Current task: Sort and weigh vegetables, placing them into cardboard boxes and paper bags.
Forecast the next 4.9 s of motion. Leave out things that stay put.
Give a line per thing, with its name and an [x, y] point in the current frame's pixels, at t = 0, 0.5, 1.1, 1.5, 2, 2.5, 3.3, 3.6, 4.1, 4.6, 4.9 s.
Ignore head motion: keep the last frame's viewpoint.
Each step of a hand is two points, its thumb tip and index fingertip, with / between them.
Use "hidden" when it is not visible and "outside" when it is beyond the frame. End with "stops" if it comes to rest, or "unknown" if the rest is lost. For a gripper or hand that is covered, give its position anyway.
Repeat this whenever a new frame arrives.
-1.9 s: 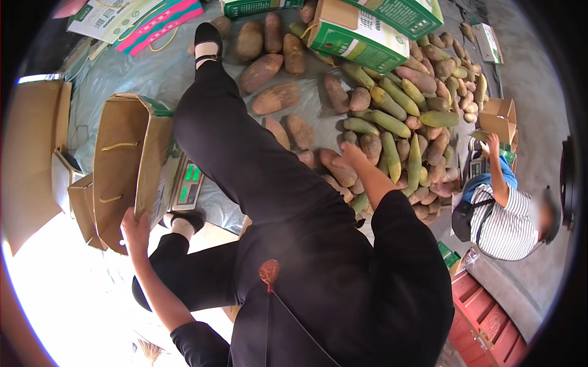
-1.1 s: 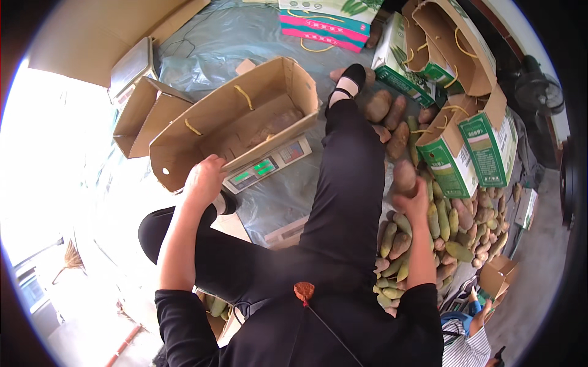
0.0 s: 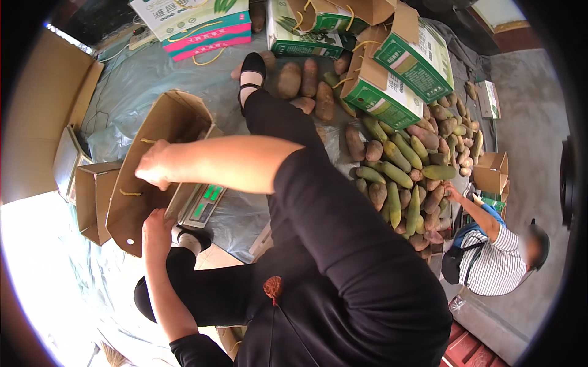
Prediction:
reddish-brown root vegetable: [168, 163] [179, 153] stops
reddish-brown root vegetable: [374, 150] [374, 150] [372, 151] [365, 151] [304, 84] [160, 183] hidden hidden hidden [164, 209] [164, 209]
brown root vegetable: [322, 169] [322, 169] [322, 169] [322, 169] [322, 169] [322, 169] [322, 169] [322, 169] [310, 145] [288, 106] [267, 70]
left hand: [170, 221]/[168, 215] [167, 217]/[164, 211] [160, 223]/[156, 222] [161, 226]/[157, 216] [166, 232]/[166, 224] [169, 228]/[169, 223] [165, 223]/[165, 216] [163, 230]/[162, 221] [169, 225]/[169, 220] [177, 231]/[174, 226] [176, 230]/[178, 223]
right hand: [164, 187]/[155, 180] [362, 117]/[365, 114] [369, 146]/[371, 154] [371, 157]/[367, 160] [345, 89]/[331, 71] [159, 180]/[168, 172] [325, 100]/[327, 90] [324, 137]/[320, 128] [316, 178]/[325, 163] [329, 151]/[336, 136] [282, 84]/[279, 42]

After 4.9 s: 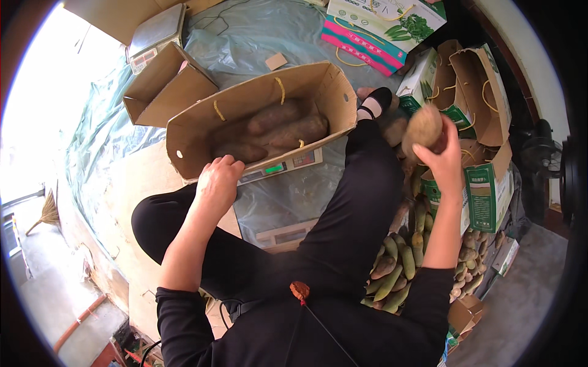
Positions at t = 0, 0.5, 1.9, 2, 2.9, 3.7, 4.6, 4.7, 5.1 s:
brown root vegetable: [423, 130] [237, 123] [239, 131] stops
long reddish root vegetable: hidden hidden [397, 213] [395, 214] [417, 140] [269, 136] stops
left hand: [231, 176]/[238, 173] [232, 173]/[233, 173] [230, 177]/[230, 165] [231, 180]/[229, 167] [240, 185]/[240, 168] [241, 177]/[243, 168] [215, 178]/[221, 158] [215, 175]/[219, 154] [213, 173]/[217, 153]
right hand: [418, 145]/[436, 114] [257, 137]/[252, 108] [386, 219]/[401, 218] [382, 219]/[397, 218] [412, 158]/[425, 134] [280, 127]/[259, 107] [341, 242]/[343, 239] [329, 253]/[330, 251] [378, 261]/[387, 253]

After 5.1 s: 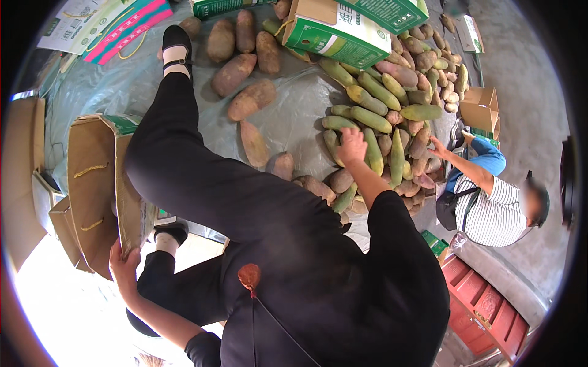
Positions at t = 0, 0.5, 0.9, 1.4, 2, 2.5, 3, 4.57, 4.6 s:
brown root vegetable: [120, 205] [120, 205] [120, 205] [120, 211] [110, 228] stops
tapered brown root vegetable: [351, 147] [354, 143] [338, 129] [144, 27] [69, 184] [117, 206] [113, 201] stops
left hand: [134, 252]/[124, 237] [141, 251]/[130, 236] [144, 250]/[132, 237] [115, 217]/[112, 203] [124, 242]/[120, 237] [142, 253]/[128, 239] [136, 248]/[125, 234] [134, 248]/[118, 234] [135, 246]/[120, 232]
right hand: [341, 147]/[343, 132] [352, 144]/[351, 134] [341, 135]/[343, 112] [175, 27]/outside [76, 193]/[40, 170] [105, 218]/[89, 179] [136, 81]/[132, 71] [326, 143]/[321, 134] [327, 143]/[323, 136]

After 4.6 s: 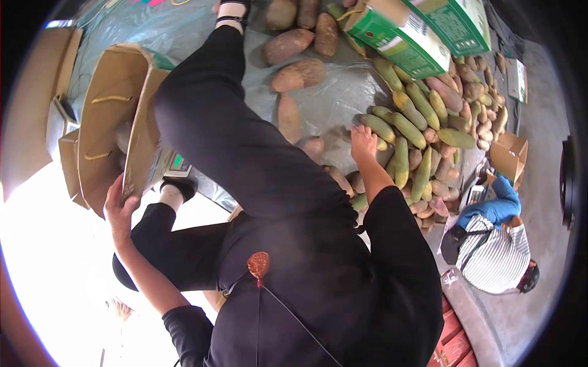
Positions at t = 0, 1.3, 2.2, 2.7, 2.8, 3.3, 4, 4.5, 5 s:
long green radish: hidden outside [142, 88] stops
left hand: [137, 195]/[124, 177] [139, 197]/[132, 177] [137, 194]/[128, 175] [138, 194]/[128, 174] [138, 192]/[129, 172] [126, 186]/[116, 171] [98, 219]/[104, 217] [115, 205]/[122, 206] [111, 195]/[119, 200]
right hand: [357, 139]/[354, 131] outside [320, 58]/[318, 52] [335, 127]/[332, 131] [333, 124]/[330, 127] [338, 114]/[342, 116] [154, 22]/[167, 20] [153, 44]/[167, 36] [156, 32]/[170, 31]

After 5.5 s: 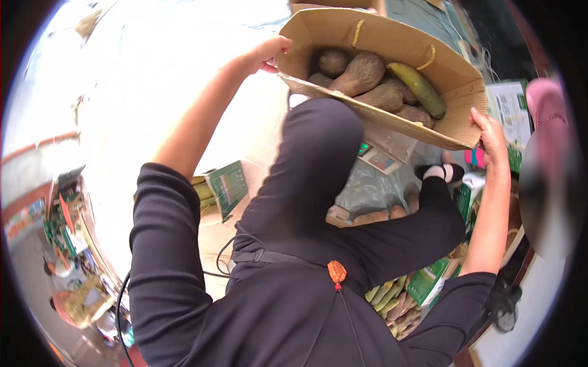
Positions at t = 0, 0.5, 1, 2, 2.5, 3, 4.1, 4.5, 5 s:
green cardboard box with yellow handles: [381, 78] [224, 76] [182, 156] [182, 156] [182, 156] [182, 156] hidden hidden hidden
green cardboard box with yellow handles: [457, 290] [457, 290] [457, 290] [457, 290] [457, 290] [457, 290] [457, 290] [457, 295] [443, 304]
left hand: [292, 43]/[288, 52] [162, 97]/[168, 99] [140, 179]/[133, 178] [175, 222]/[173, 222] [163, 218]/[162, 215] [151, 147]/[150, 145] [436, 122]/[450, 125] [435, 117]/[450, 118] [436, 117]/[451, 116]
right hand: [472, 109]/[471, 118] [296, 52]/[303, 54] [226, 141]/[236, 134] [215, 195]/[219, 194] [192, 199]/[196, 193] [327, 78]/[323, 64] [457, 267]/[459, 266] [457, 278]/[458, 278] [463, 305]/[463, 304]

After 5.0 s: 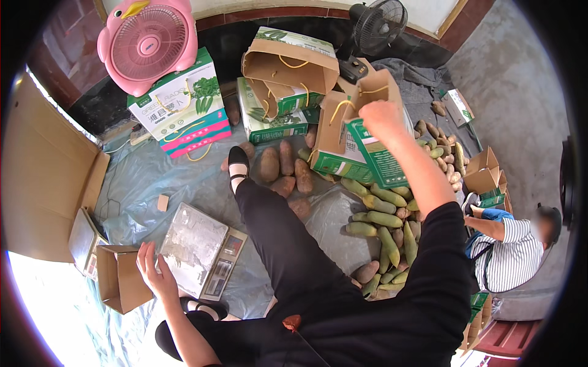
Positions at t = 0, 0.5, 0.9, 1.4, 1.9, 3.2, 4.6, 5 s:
green cardboard box with yellow handles: [381, 133] [412, 111] [362, 76] [169, 216] [167, 240] [180, 259] [169, 254] [168, 255]
left hand: [158, 258]/[153, 246] [154, 262]/[147, 248] [159, 262]/[151, 249] [135, 271]/[111, 257] [164, 289]/[153, 285] [195, 298]/[191, 287] [175, 286]/[171, 280] [171, 286]/[166, 281]
right hand: [369, 120]/[370, 117] [437, 58]/[439, 62] outside/[405, 1] [126, 195]/[120, 188] [157, 203]/[157, 202] [195, 256]/[200, 258] [307, 211]/[305, 211] [364, 247]/[363, 246]

